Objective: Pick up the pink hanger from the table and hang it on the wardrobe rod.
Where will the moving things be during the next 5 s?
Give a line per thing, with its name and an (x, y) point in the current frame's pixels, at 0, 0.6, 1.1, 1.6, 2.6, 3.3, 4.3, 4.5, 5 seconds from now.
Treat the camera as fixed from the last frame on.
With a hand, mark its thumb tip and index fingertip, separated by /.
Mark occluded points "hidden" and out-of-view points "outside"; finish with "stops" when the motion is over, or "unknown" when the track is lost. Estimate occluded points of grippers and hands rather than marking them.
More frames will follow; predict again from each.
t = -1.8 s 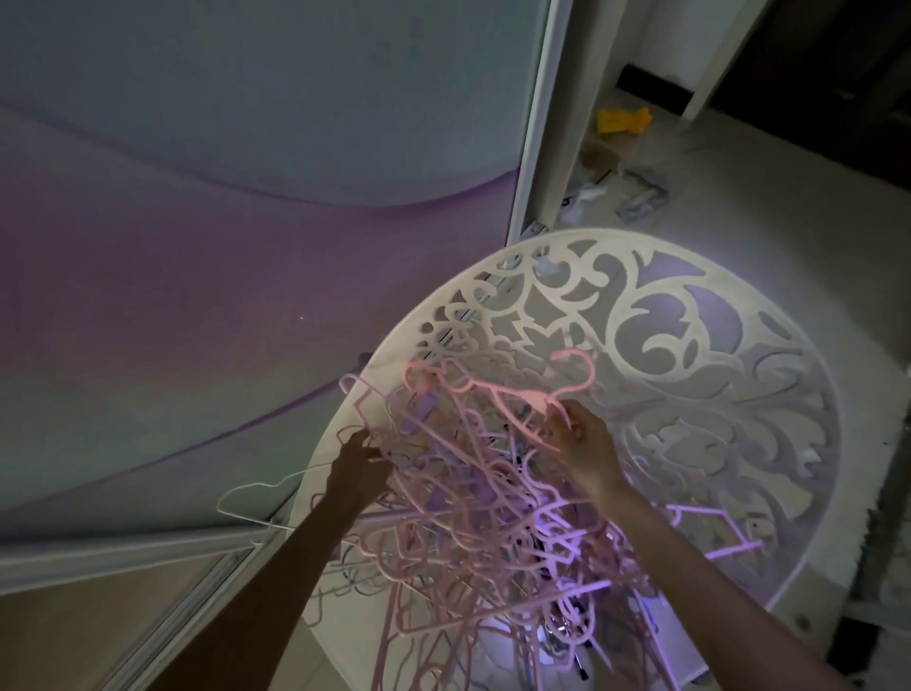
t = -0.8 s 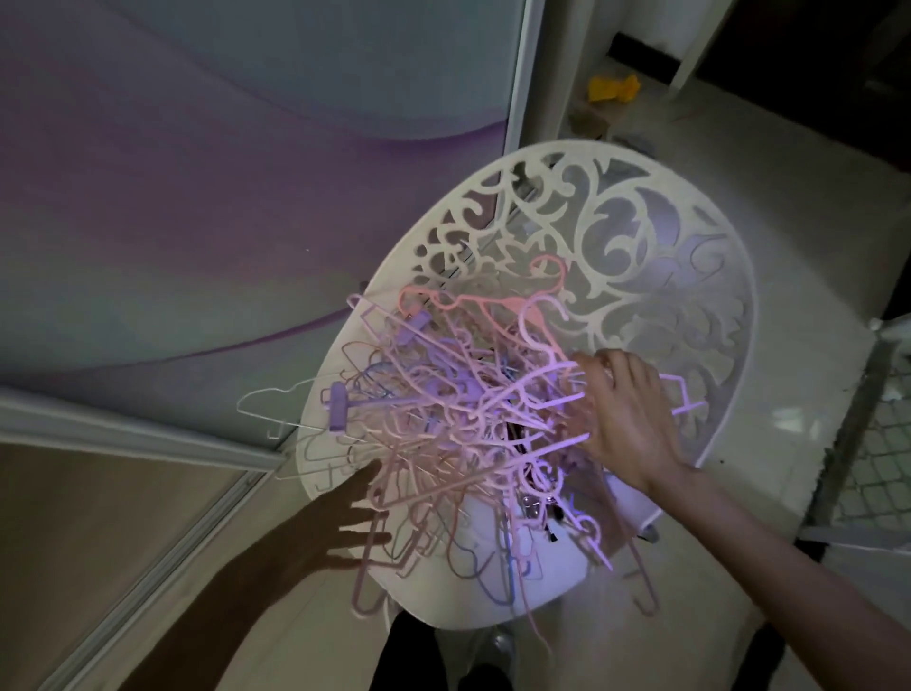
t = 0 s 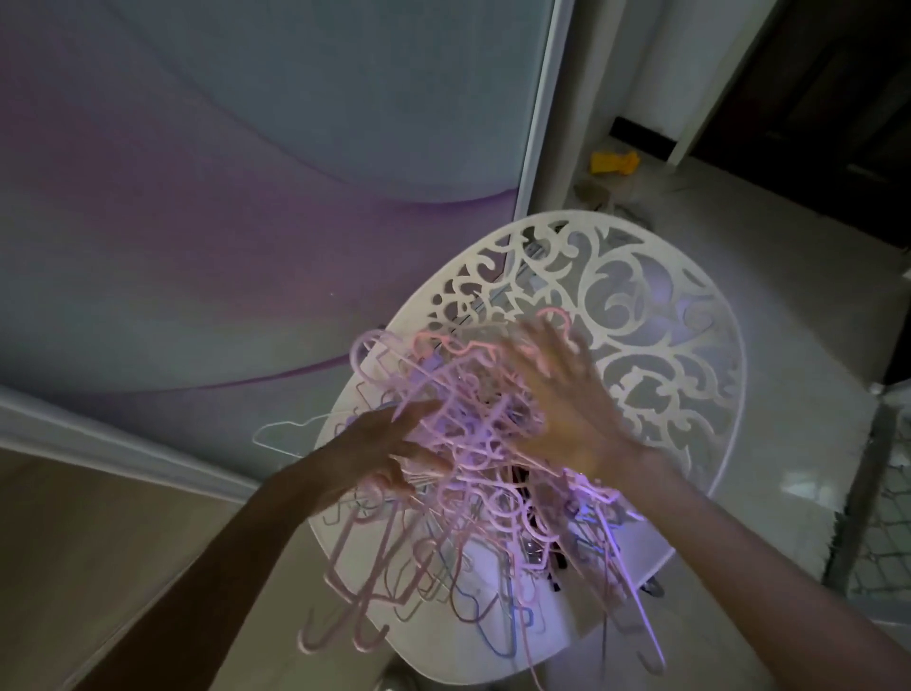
light pink plastic hanger: hidden (541, 469) (552, 443) (557, 442) (583, 474) (538, 437) (582, 461) (594, 467) (608, 467)
light pink plastic hanger: (441, 399) (378, 442) (358, 450) (363, 436) (268, 333) (350, 219) (361, 360) (387, 454) (401, 496)
light pink plastic hanger: hidden hidden hidden hidden (406, 444) (406, 444) (406, 444) (406, 444) (387, 475)
left hand: (434, 402)/(449, 402) (372, 422)/(379, 437) (346, 435)/(366, 447) (345, 419)/(365, 430) (260, 338)/(263, 334) (325, 222)/(357, 213) (332, 335)/(357, 349) (391, 449)/(373, 437) (426, 512)/(395, 461)
right hand: (497, 443)/(504, 330) (555, 402)/(545, 399) (474, 483)/(497, 427) (544, 360)/(543, 374) (582, 398)/(573, 413) (536, 328)/(513, 346) (576, 383)/(562, 401) (605, 400)/(586, 407) (616, 403)/(598, 417)

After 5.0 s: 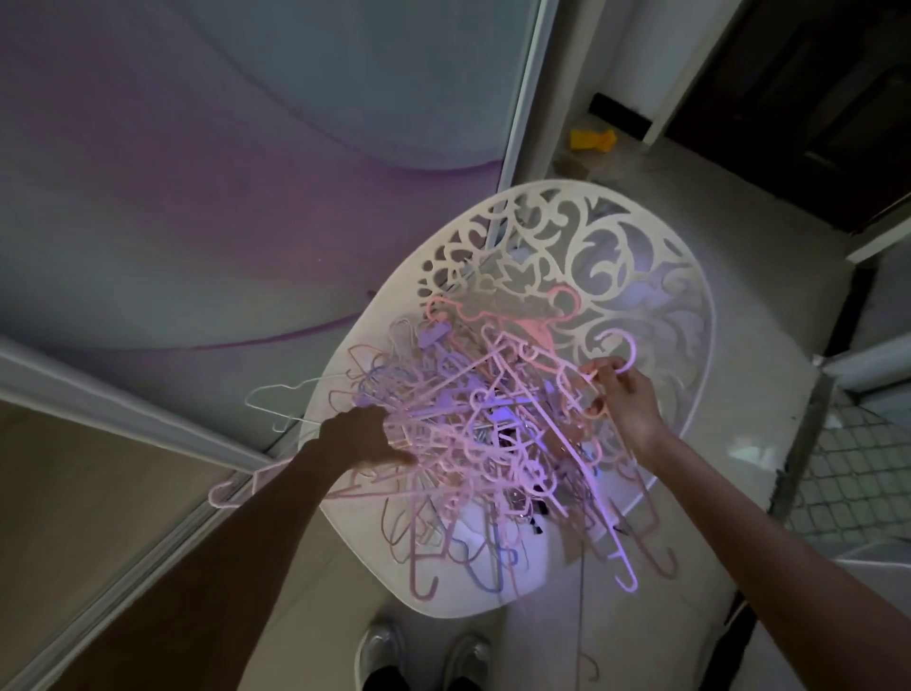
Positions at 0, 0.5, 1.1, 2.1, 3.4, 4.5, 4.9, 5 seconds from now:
light pink plastic hanger: (591, 420) (629, 430) (510, 420) (432, 447) hidden hidden hidden hidden
light pink plastic hanger: (391, 456) (381, 420) (266, 426) (301, 444) hidden hidden hidden hidden
light pink plastic hanger: (399, 420) (378, 387) (152, 491) (220, 461) hidden hidden hidden hidden
left hand: (425, 462)/(391, 419) (386, 419)/(338, 437) (327, 384)/(283, 416) (304, 432)/(292, 472) unknown
right hand: (601, 361)/(585, 373) (646, 348)/(626, 360) (495, 449)/(501, 424) (424, 497)/(425, 485) unknown

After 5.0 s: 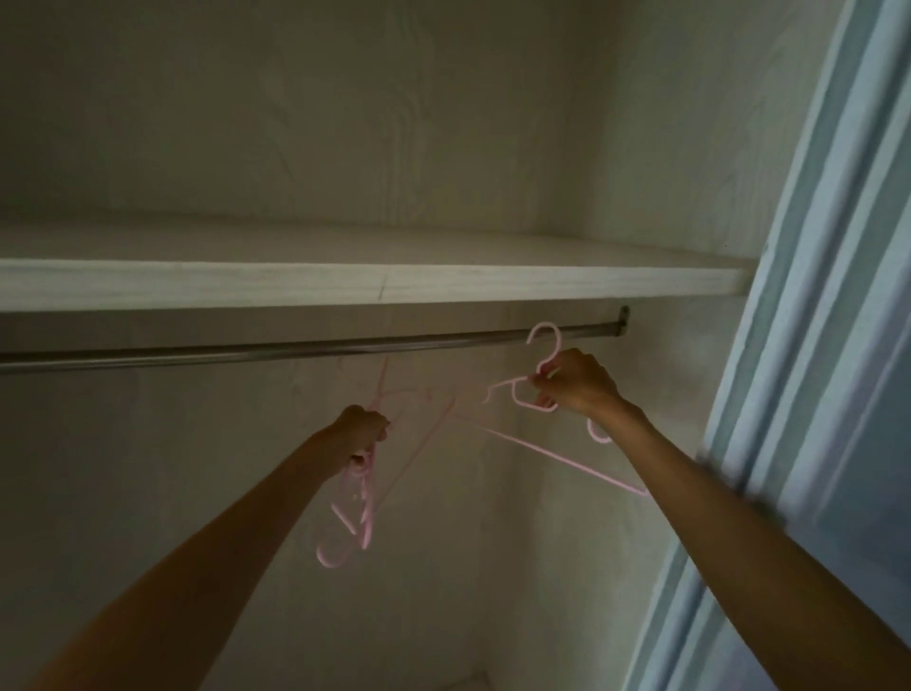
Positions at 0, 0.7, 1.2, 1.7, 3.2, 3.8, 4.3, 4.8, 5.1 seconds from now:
light pink plastic hanger: (545, 423) (550, 402) (544, 412) (595, 382) (607, 406) stops
light pink plastic hanger: (387, 453) (418, 444) (398, 441) (375, 444) (463, 539) (550, 449) (548, 424) (510, 405) (519, 415)
light pink plastic hanger: (370, 456) (404, 451) (389, 451) (361, 457) (379, 511) (342, 493) (378, 474) (392, 471) (399, 474)
left hand: (379, 428)/(381, 438) (413, 422)/(413, 430) (409, 412)/(405, 426) (381, 413)/(382, 427) (366, 483)/(370, 483) (359, 458)/(368, 465) (398, 446)/(409, 451) (413, 446)/(419, 452) (423, 450)/(425, 455)
right hand: (530, 375)/(531, 383) (535, 359)/(538, 368) (526, 345)/(529, 308) (580, 358)/(586, 310) (473, 497)/(470, 506) (545, 390)/(539, 392) (531, 368)/(531, 375) (545, 339)/(556, 301) (521, 339)/(526, 318)

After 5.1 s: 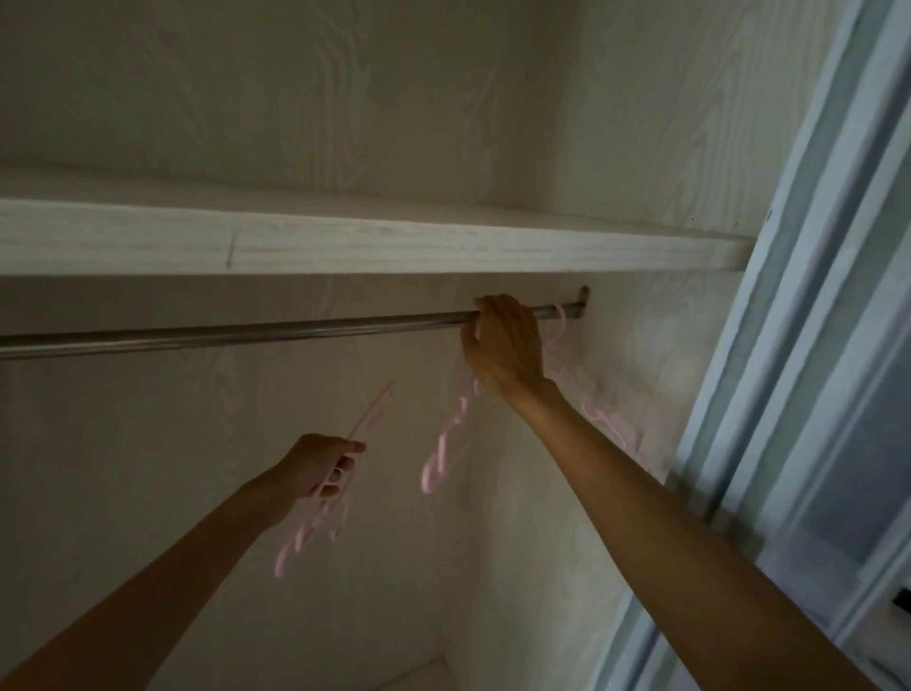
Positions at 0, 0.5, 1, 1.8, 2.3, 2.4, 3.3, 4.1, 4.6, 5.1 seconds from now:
light pink plastic hanger: (470, 406) (534, 393) (540, 387) (557, 393) stops
light pink plastic hanger: (333, 477) (327, 480) (319, 472) (357, 546) (369, 560) (364, 561) (490, 420) (481, 405) (545, 395) (547, 395)
left hand: (361, 449)/(364, 453) (355, 451)/(360, 455) (351, 441)/(358, 447) (343, 540)/(350, 528) (315, 488)/(337, 534) (352, 554)/(361, 545) (411, 392)/(432, 368) (348, 366)/(367, 325) (355, 372)/(364, 325) (357, 376)/(365, 327)
right hand: (472, 321)/(478, 298) (545, 333)/(546, 292) (562, 335)/(557, 295) (397, 483)/(382, 503) (385, 484)/(387, 520) (375, 473)/(373, 496) (478, 352)/(474, 363) (485, 335)/(488, 304) (540, 331)/(552, 293) (547, 333)/(556, 285)

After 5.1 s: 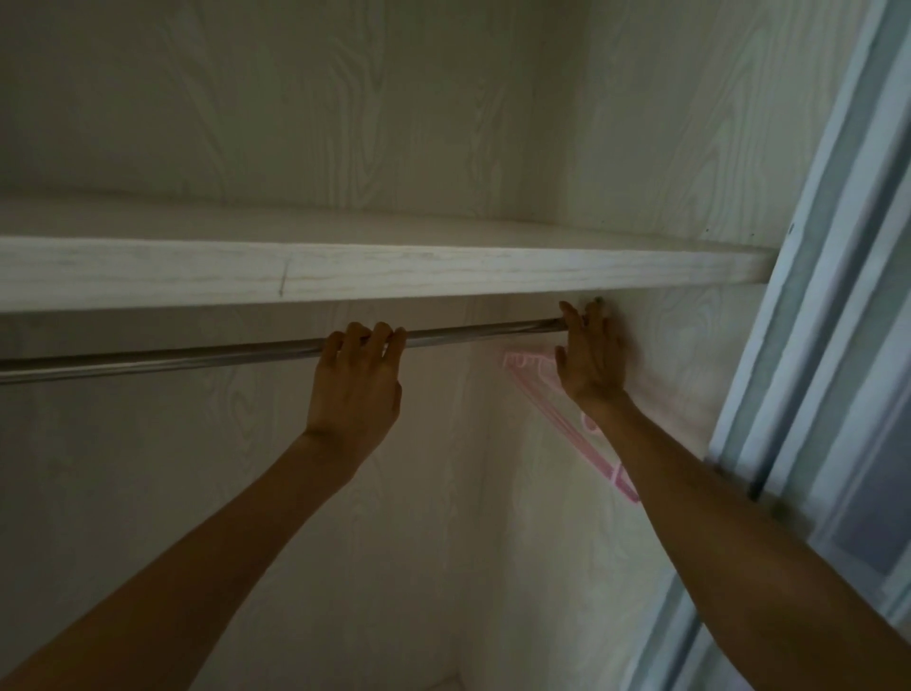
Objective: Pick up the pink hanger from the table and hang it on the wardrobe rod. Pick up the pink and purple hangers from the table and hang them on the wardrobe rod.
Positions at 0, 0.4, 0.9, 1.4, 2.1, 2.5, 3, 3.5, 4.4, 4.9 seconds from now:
left hand: (377, 392)/(384, 344) (398, 421)/(399, 349) (552, 686)/(561, 667) outside outside outside outside outside outside outside
right hand: (562, 346)/(570, 298) (548, 405)/(537, 364) outside outside outside outside outside outside outside outside

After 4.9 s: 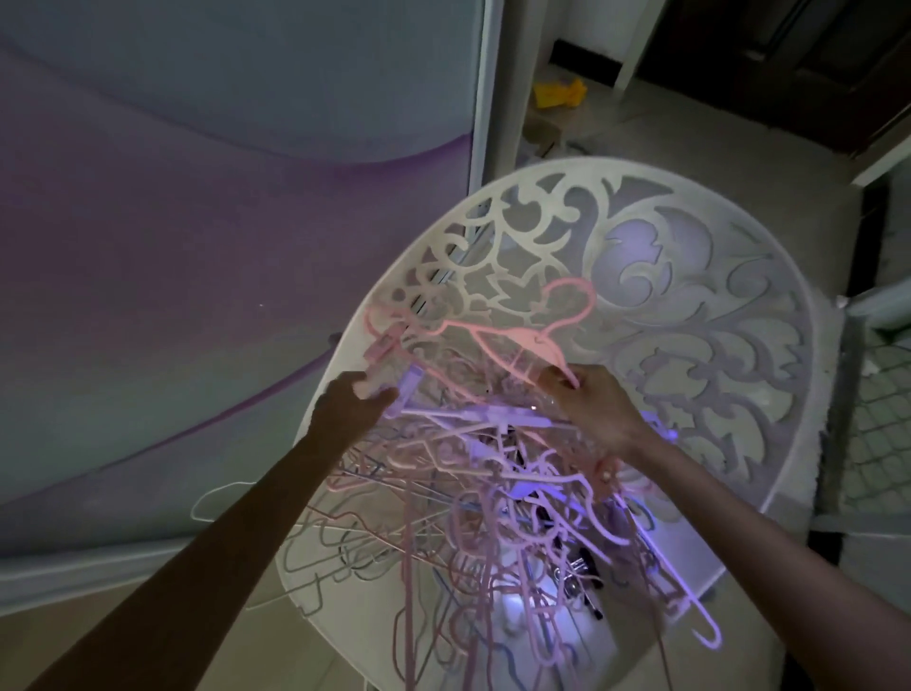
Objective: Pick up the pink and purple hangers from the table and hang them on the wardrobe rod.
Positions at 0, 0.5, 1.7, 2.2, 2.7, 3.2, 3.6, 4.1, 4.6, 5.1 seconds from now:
salmon pink clip hanger: (510, 359) (503, 399) (465, 404) (477, 391) (468, 398) (450, 380) (420, 337) (377, 342) (344, 411) (335, 428)
purple clip hanger: (520, 420) (520, 420) (535, 463) (533, 479) (486, 449) (510, 502) (455, 507) (492, 492) (540, 518) (491, 511)
left hand: (405, 391)/(367, 379) (500, 380)/(497, 373) (473, 417)/(470, 405) (493, 388)/(451, 397) (480, 397)/(432, 406) (433, 360)/(412, 373) (392, 306)/(372, 325) (343, 304)/(308, 345) (299, 386)/(290, 429) (279, 415)/(269, 435)
right hand: (538, 373)/(547, 402) (594, 427)/(584, 391) (654, 478)/(637, 489) (632, 501)/(617, 468) (563, 489)/(590, 476) (627, 546)/(629, 537) (550, 525)/(538, 514) (583, 526)/(581, 513) (643, 536)/(632, 518) (533, 436)/(538, 407)

